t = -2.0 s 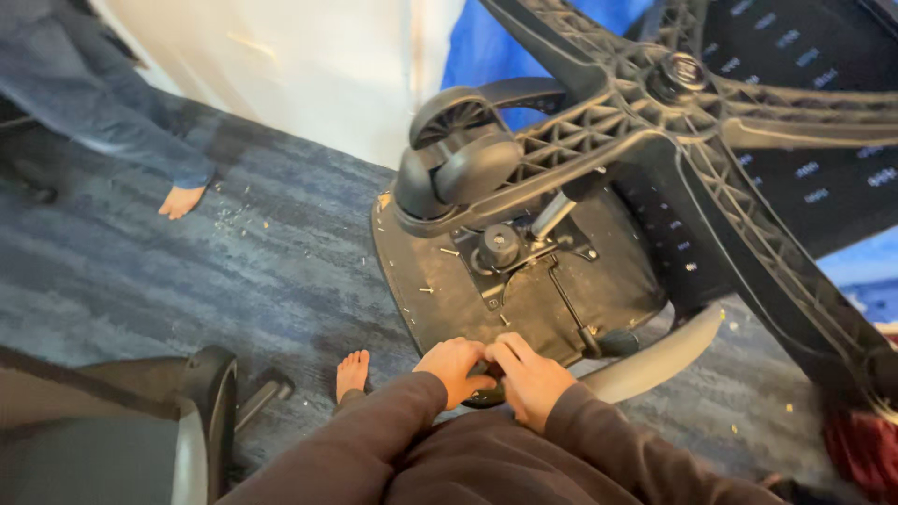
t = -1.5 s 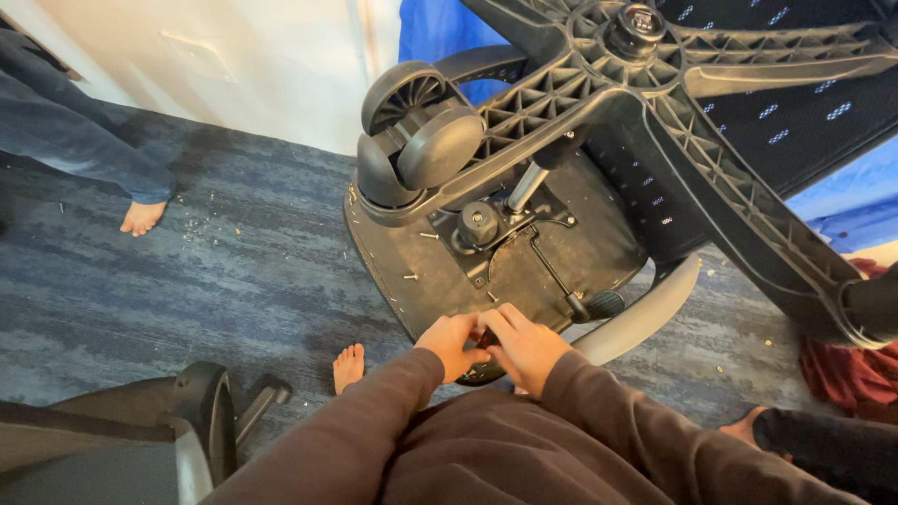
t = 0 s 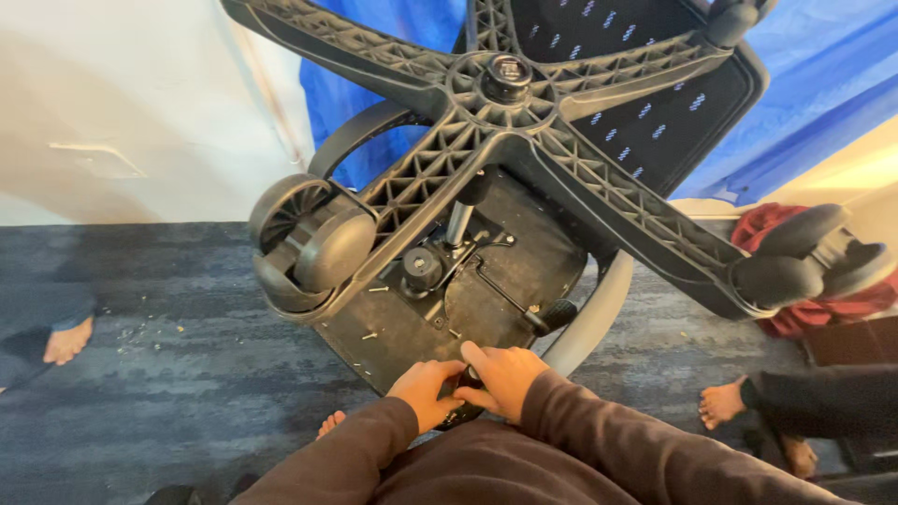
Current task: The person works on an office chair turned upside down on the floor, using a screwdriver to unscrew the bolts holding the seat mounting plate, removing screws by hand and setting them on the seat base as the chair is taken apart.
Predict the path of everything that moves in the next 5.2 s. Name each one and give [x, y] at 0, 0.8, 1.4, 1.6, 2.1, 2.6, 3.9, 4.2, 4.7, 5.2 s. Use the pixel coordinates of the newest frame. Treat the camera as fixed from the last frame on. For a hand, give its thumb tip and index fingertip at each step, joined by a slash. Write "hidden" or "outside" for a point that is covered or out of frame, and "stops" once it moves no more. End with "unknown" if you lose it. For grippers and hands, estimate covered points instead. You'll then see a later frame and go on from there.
dark-handled screwdriver: [467, 376] [458, 374] [449, 373] [449, 371] [439, 372] [442, 373] [452, 372] [453, 367] [450, 368] [445, 366]
left hand: [466, 402]/[463, 379] [467, 394]/[467, 372] [461, 393]/[454, 373] [460, 393]/[450, 373] [453, 394]/[438, 374] [455, 394]/[442, 370] [456, 390]/[458, 366] [459, 394]/[452, 371] [455, 392]/[449, 359] [448, 390]/[443, 366]
right hand: [460, 393]/[472, 362] [459, 396]/[457, 361] [458, 392]/[445, 362] [453, 388]/[449, 357] [447, 391]/[437, 360] [450, 388]/[437, 359] [445, 392]/[448, 355] [443, 385]/[455, 352] [445, 384]/[447, 355] [442, 381]/[447, 349]

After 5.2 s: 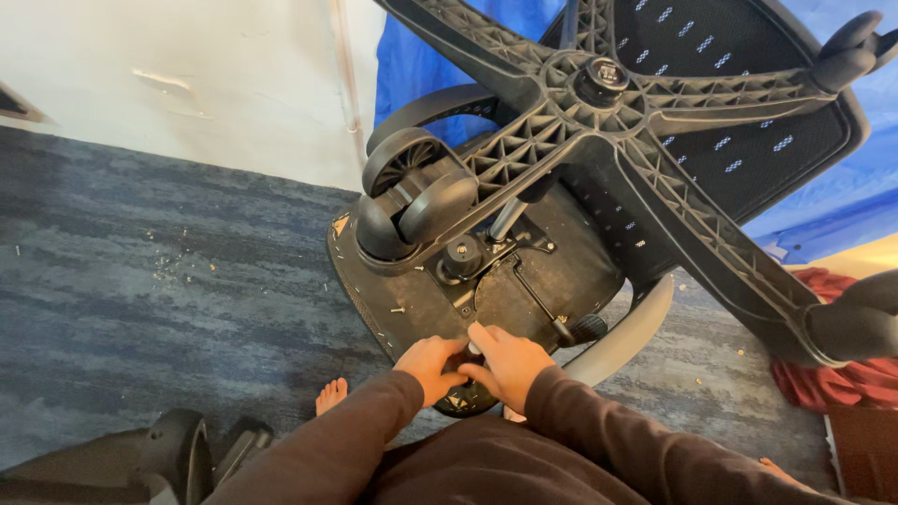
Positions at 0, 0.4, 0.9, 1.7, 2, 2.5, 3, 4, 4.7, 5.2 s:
dark-handled screwdriver: [469, 356] [467, 362] [463, 360] [449, 355] [469, 359] [461, 357] [458, 356] [458, 389] [456, 381] hidden
left hand: [466, 381]/[466, 357] [467, 376]/[468, 346] [464, 376]/[467, 361] [456, 376]/[451, 361] [467, 385]/[463, 357] [465, 382]/[455, 363] [460, 379]/[454, 358] [438, 399]/[432, 386] [433, 397]/[428, 387] [431, 394]/[427, 386]
right hand: [465, 370]/[476, 340] [465, 379]/[466, 346] [460, 377]/[460, 343] [446, 372]/[451, 347] [455, 369]/[473, 342] [462, 371]/[459, 351] [455, 367]/[457, 349] [472, 391]/[460, 380] [461, 387]/[448, 364] [465, 379]/[460, 354]

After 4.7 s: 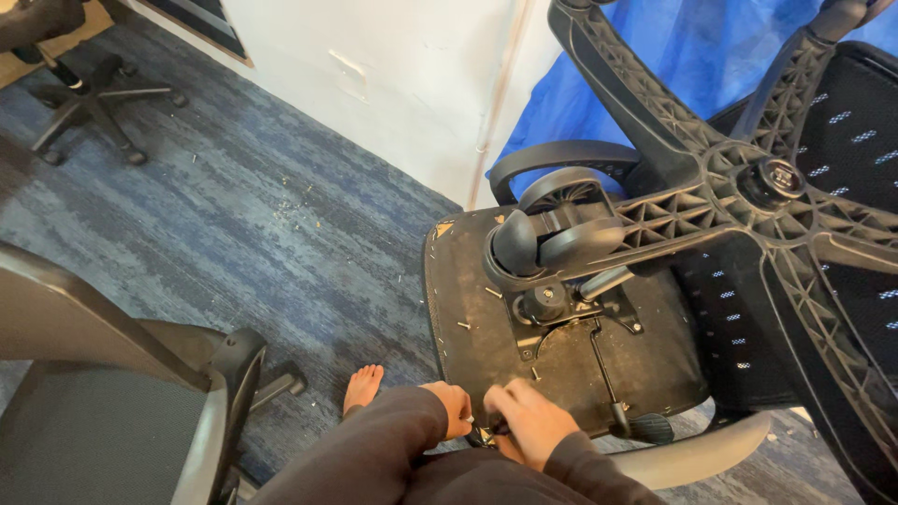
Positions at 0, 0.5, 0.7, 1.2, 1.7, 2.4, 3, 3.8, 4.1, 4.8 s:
dark-handled screwdriver: [497, 425] hidden hidden hidden [512, 447] hidden hidden hidden [508, 411] [508, 410]
left hand: [466, 429]/[464, 417] [464, 425]/[463, 416] [467, 425]/[465, 415] [459, 437]/[463, 433] [465, 449]/[479, 429] [482, 468]/[497, 441] [466, 453]/[471, 437] [449, 435]/[453, 420] [458, 421]/[461, 409] [459, 415]/[461, 402]
right hand: [499, 434]/[496, 405] [505, 428]/[510, 400] [509, 428]/[511, 407] [512, 424]/[514, 406] [520, 463]/[509, 439] [529, 476]/[522, 458] [516, 435]/[511, 421] [502, 424]/[502, 411] [506, 422]/[506, 402] [507, 418]/[503, 399]

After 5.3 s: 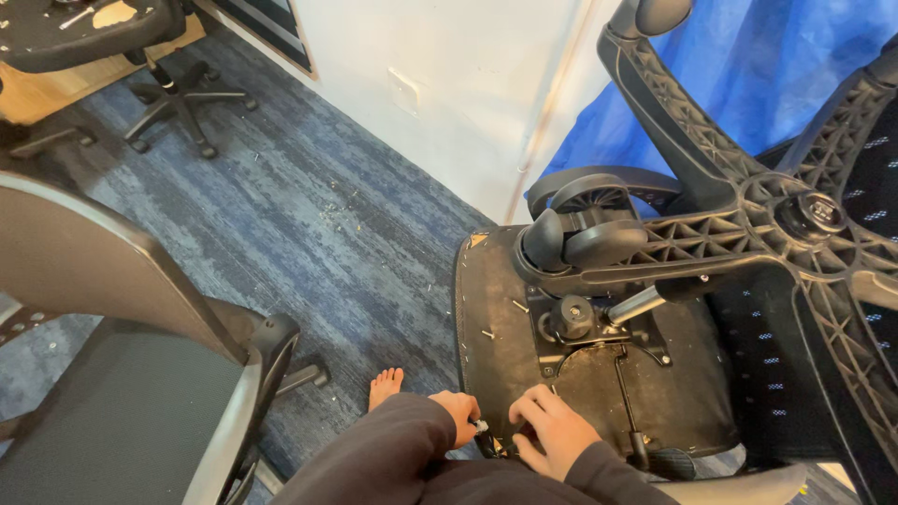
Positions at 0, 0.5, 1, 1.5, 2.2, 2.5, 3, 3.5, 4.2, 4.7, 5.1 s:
dark-handled screwdriver: [522, 428] [528, 424] [521, 438] [521, 432] [525, 441] [527, 435] [520, 445] [524, 427] [514, 442] [523, 450] [531, 456]
left hand: [470, 428]/[476, 415] [467, 427]/[473, 415] [473, 428]/[477, 416] [470, 432]/[474, 420] [466, 425]/[471, 413] [470, 428]/[475, 417] [465, 430]/[472, 417] [462, 427]/[469, 414] [463, 433]/[468, 419] [464, 438]/[469, 427] [472, 461]/[480, 449]
right hand: [526, 440]/[517, 420] [527, 434]/[525, 416] [528, 444]/[512, 427] [522, 442]/[517, 417] [525, 445]/[519, 423] [529, 440]/[523, 418] [526, 452]/[514, 432] [523, 437]/[526, 420] [517, 448]/[512, 431] [524, 439]/[527, 423] [541, 449]/[551, 436]

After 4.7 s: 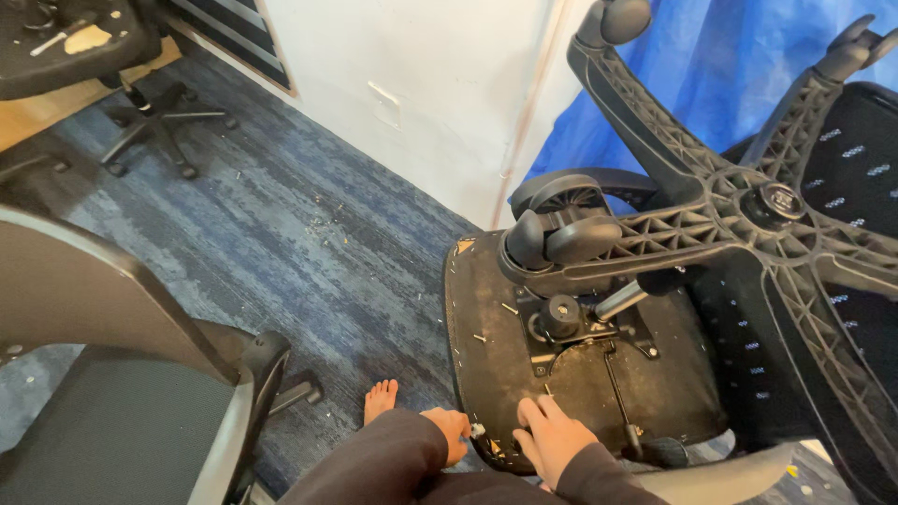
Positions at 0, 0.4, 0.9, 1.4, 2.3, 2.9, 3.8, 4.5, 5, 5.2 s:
dark-handled screwdriver: [520, 452] [528, 458] [539, 466] [544, 466] [568, 459] [569, 462] [561, 450] [563, 438] stops
left hand: [461, 445]/[465, 434] [471, 468]/[477, 455] [465, 488]/[474, 475] [470, 474]/[487, 457] [498, 471]/[504, 463] [503, 478]/[507, 458] [498, 472]/[505, 463] [501, 466]/[508, 460] [496, 471]/[497, 458] [493, 466]/[506, 461]
right hand: [520, 441]/[522, 425] [538, 450]/[546, 436] [540, 475]/[541, 454] [539, 475]/[546, 456] [570, 471]/[570, 453] [564, 470]/[567, 454] [560, 459]/[562, 440] [562, 448]/[563, 429] stops

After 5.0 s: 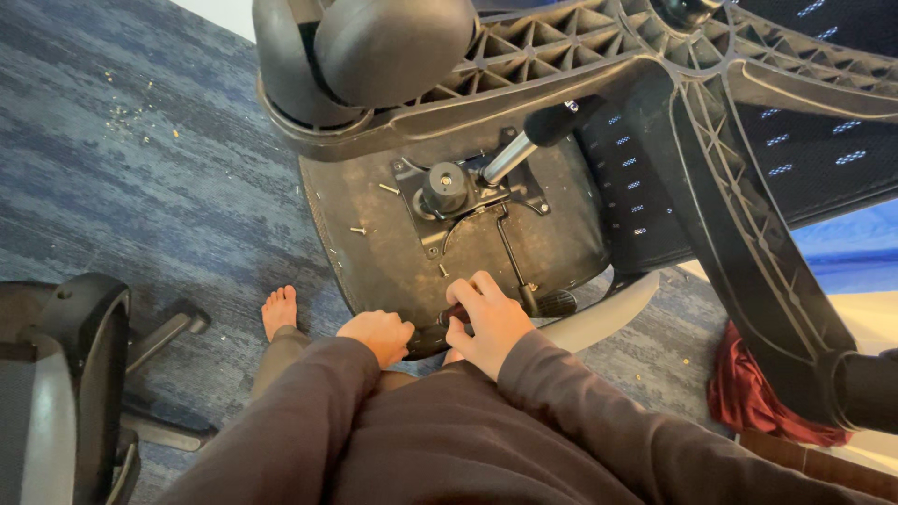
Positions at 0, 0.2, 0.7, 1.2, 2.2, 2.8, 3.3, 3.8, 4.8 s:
left hand: [400, 353]/[399, 340] [396, 350]/[409, 341] [401, 344]/[400, 337] [403, 339]/[396, 328] [403, 333]/[394, 325] [402, 335]/[401, 326] [399, 337]/[397, 331] [402, 333]/[400, 328] [402, 303]/[399, 292]

